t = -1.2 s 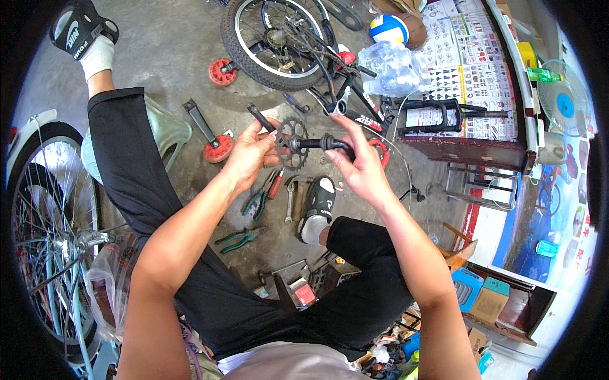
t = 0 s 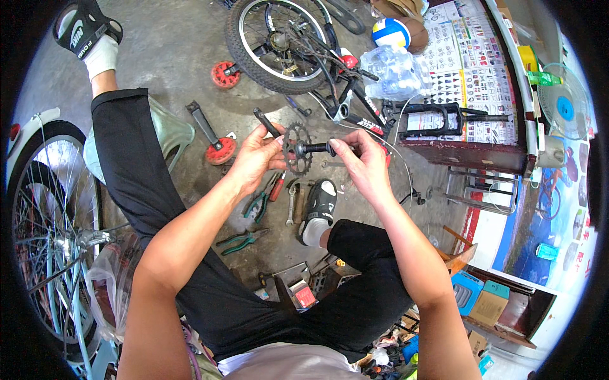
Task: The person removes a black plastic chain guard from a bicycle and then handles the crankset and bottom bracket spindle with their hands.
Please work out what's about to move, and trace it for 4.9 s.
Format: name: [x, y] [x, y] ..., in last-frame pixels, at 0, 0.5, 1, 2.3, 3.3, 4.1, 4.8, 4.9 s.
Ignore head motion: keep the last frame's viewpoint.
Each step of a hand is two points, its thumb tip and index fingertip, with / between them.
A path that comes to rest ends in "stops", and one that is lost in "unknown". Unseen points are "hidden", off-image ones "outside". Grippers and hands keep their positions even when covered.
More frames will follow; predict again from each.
black one-piece bicycle crankset with chainring: [309, 148] [307, 146] [305, 145] [301, 144] [303, 142] [304, 144] [338, 137] [367, 122]
left hand: [280, 139]/[283, 131] [279, 138]/[281, 130] [279, 136]/[281, 128] [274, 137]/[275, 128] [272, 138]/[274, 129] [277, 136]/[278, 129] [265, 130]/[262, 111] [239, 152]/[235, 132]
right hand: [332, 146]/[340, 144] [332, 149]/[334, 135] [330, 152]/[337, 128] [327, 150]/[335, 137] [327, 149]/[333, 136] [331, 150]/[332, 137] [384, 134]/[379, 129] [416, 134]/[408, 134]

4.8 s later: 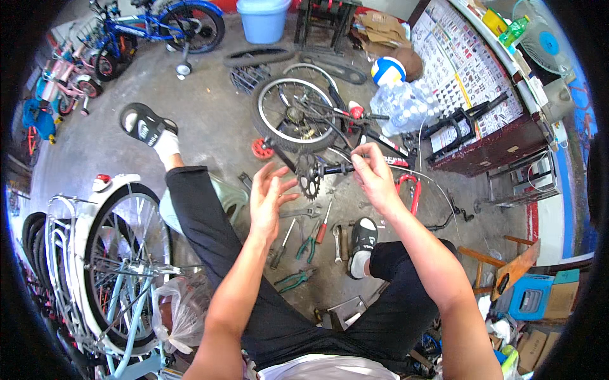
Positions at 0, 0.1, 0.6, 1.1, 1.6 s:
black one-piece bicycle crankset with chainring: [322, 171] [328, 154] [364, 142] [358, 142] [356, 149]
left hand: [273, 178]/[272, 168] [255, 192]/[253, 183] [371, 189]/[358, 162] [377, 163]/[367, 145] [379, 173]/[368, 154]
right hand: [352, 157]/[353, 156] [367, 147]/[365, 150] [402, 158]/[396, 165] [399, 152]/[397, 162] [394, 155]/[389, 162]

